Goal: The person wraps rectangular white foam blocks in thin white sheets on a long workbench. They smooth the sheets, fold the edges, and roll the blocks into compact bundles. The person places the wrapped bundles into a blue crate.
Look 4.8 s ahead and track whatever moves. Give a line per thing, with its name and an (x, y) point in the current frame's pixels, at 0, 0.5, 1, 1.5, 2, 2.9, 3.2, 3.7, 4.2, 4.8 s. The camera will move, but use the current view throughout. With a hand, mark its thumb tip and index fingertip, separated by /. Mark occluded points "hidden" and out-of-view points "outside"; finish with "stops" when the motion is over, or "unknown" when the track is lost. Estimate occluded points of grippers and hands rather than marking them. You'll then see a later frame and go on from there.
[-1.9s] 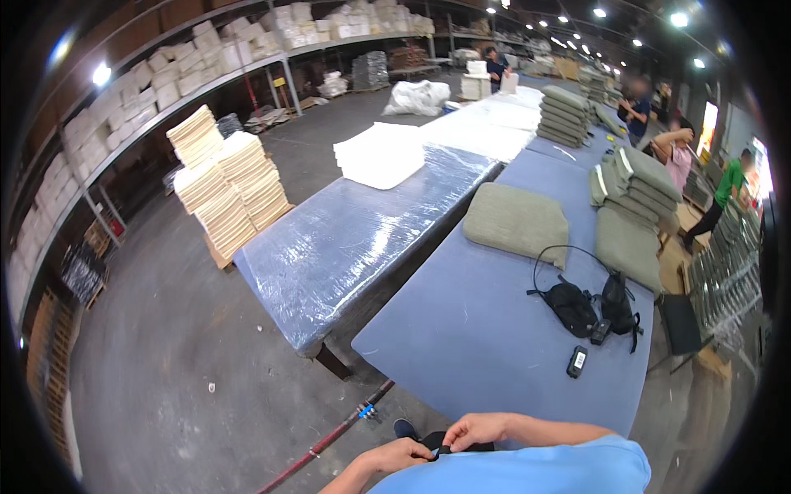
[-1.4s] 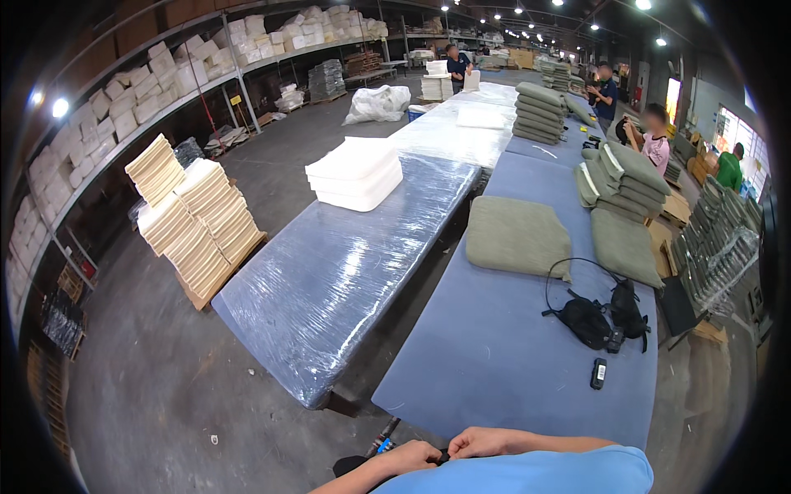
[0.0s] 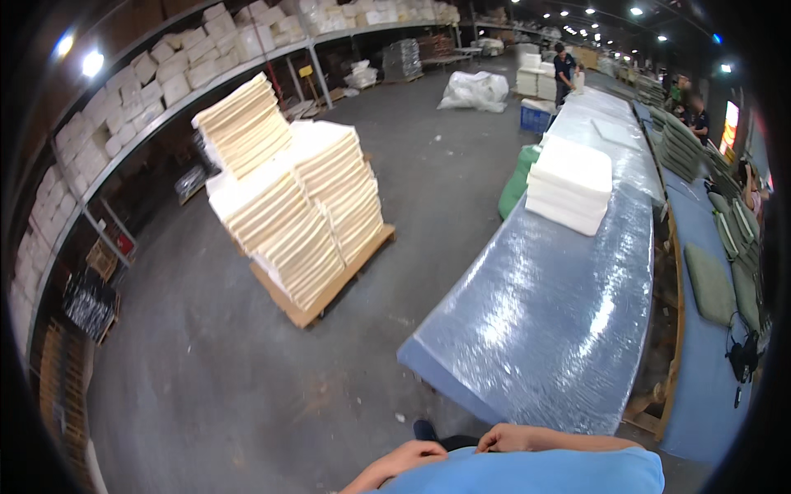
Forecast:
white foam block: (572, 167) (572, 167) (572, 167) (572, 167) (572, 169) (580, 139) (570, 109) (554, 95) (566, 122) (576, 135)
left hand: (442, 460)/(444, 459) (326, 363)/(331, 366) (320, 274)/(324, 282) (408, 183)/(414, 184) (432, 150)/(434, 154) (509, 130)/(513, 136) (513, 118)/(516, 124) (529, 112)/(530, 122) (559, 116)/(558, 122) (574, 127)/(576, 130)
right hand: (483, 456)/(475, 458) (419, 345)/(418, 344) (411, 300)/(412, 304) (499, 200)/(500, 204) (567, 190)/(564, 200) (584, 130)/(591, 139) (578, 92)/(582, 89) (565, 85)/(571, 85) (570, 132)/(574, 137) (560, 142)/(566, 149)

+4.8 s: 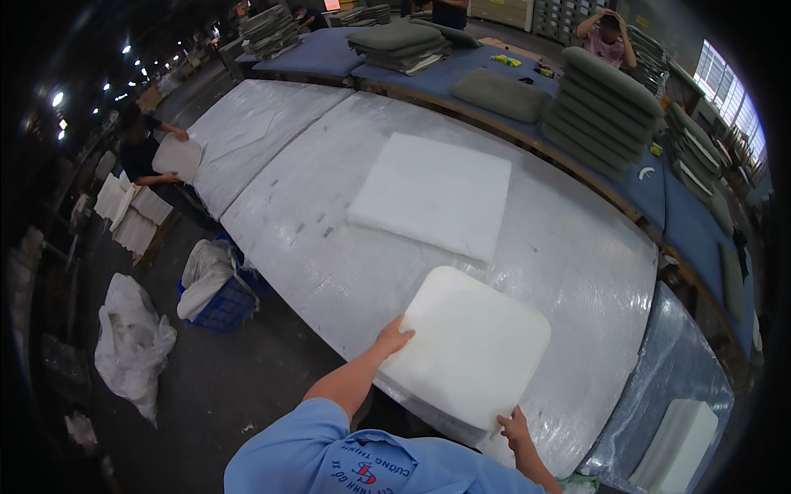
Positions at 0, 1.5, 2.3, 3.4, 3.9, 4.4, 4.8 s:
thin white sheet: (433, 194) (433, 194) (423, 178) (304, 227) (329, 377) (338, 279) (436, 322)
left hand: (417, 328)/(407, 313) (367, 205)/(367, 203) (381, 128)/(386, 127) (270, 59)/(296, 53) (206, 184)/(228, 176) (355, 110)/(356, 110) (460, 238)/(457, 216)
right hand: (499, 417)/(508, 401) (441, 376)/(474, 358) (438, 370)/(473, 354) (439, 272)/(440, 258) (344, 358)/(331, 361) (408, 351)/(408, 340) (512, 464)/(511, 459)

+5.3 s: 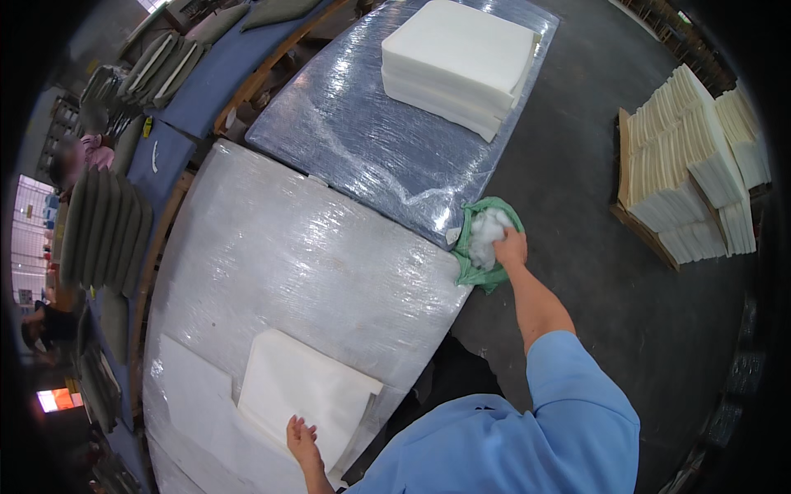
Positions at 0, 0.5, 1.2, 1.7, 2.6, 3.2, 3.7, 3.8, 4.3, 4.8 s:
wad of white fiber stuffing: (489, 235) (452, 252) (386, 301) (379, 306) (369, 287) (346, 325) (337, 335) (319, 343) (354, 328) (371, 322)
left hand: (299, 421)/(290, 412) (433, 293)/(426, 288) (372, 328)/(370, 305) (347, 341)/(344, 331) (378, 319)/(376, 312) (323, 326)/(339, 316) (306, 336)/(314, 324) (305, 337)/(309, 327) (371, 335)/(355, 320) (381, 350)/(371, 327)
right hand: (496, 239)/(503, 232) (460, 279)/(465, 266) (432, 272)/(432, 259) (411, 270)/(404, 271) (382, 268)/(379, 260) (395, 275)/(385, 270) (392, 293)/(392, 299) (396, 292)/(396, 298) (398, 292)/(399, 271) (473, 249)/(473, 228)

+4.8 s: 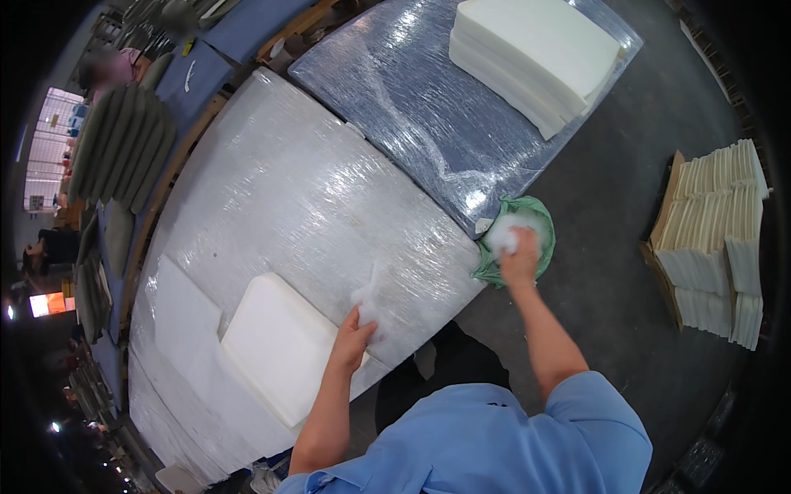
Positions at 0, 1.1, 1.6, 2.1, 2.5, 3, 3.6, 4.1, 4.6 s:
wad of white fiber stuffing: (373, 294) (366, 303) (327, 362) (297, 378) (301, 385) (302, 415) (290, 366) (288, 341) (284, 330)
left hand: (376, 325)/(372, 299) (358, 361)/(365, 334) (324, 370)/(330, 357) (295, 380)/(302, 375) (296, 380)/(307, 377) (296, 398)/(295, 385) (279, 357)/(285, 354) (297, 362)/(276, 343) (282, 342)/(286, 335)
right hand: (498, 247)/(504, 226) (417, 275)/(411, 276) (314, 358)/(317, 352) (283, 374)/(286, 367) (286, 374)/(290, 370) (282, 330)/(289, 330) (284, 344)/(291, 342) (284, 330)/(283, 317) (287, 334)/(283, 320)

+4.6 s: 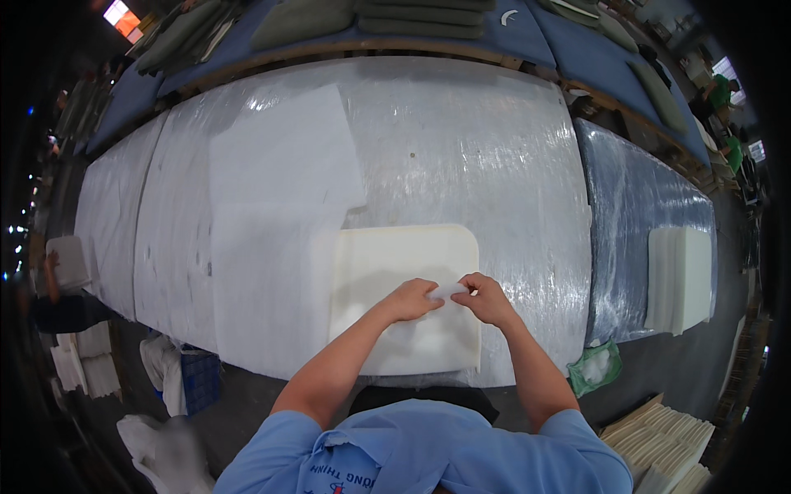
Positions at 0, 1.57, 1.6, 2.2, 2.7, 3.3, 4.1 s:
wad of white fiber stuffing: (449, 293) (447, 252) (448, 252) hidden hidden hidden (314, 269)
left hand: (440, 301)/(437, 296) (447, 265)/(450, 267) (448, 260)/(451, 263) (453, 245)/(455, 242) (443, 244)/(446, 231) (426, 258)/(427, 247) (284, 242)/(303, 229)
right hand: (453, 300)/(454, 284) (453, 248)/(454, 251) (453, 248)/(453, 250) (459, 254)/(457, 250) (451, 242)/(453, 234) (432, 246)/(436, 221) (395, 251)/(400, 234)

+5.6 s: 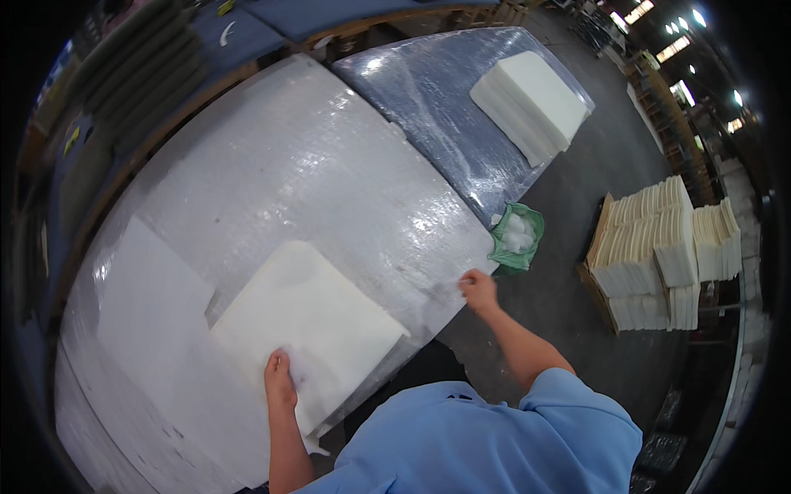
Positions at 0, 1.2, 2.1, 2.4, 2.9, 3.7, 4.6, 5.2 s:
wad of white fiber stuffing: (292, 368) (370, 321) (204, 323) (223, 359) hidden hidden hidden hidden
left hand: (286, 351)/(287, 343) (366, 331)/(331, 297) (209, 385)/(208, 380) (217, 365)/(228, 360) (224, 351)/(221, 351) (232, 359)/(213, 350) (236, 355)/(221, 344) (242, 415)/(218, 402)
right hand: (460, 281)/(461, 277) (410, 279)/(399, 269) (213, 330)/(203, 323) (237, 358)/(218, 358) (226, 340)/(229, 335) (225, 332)/(227, 329) (234, 357)/(219, 335) (239, 350)/(220, 323)

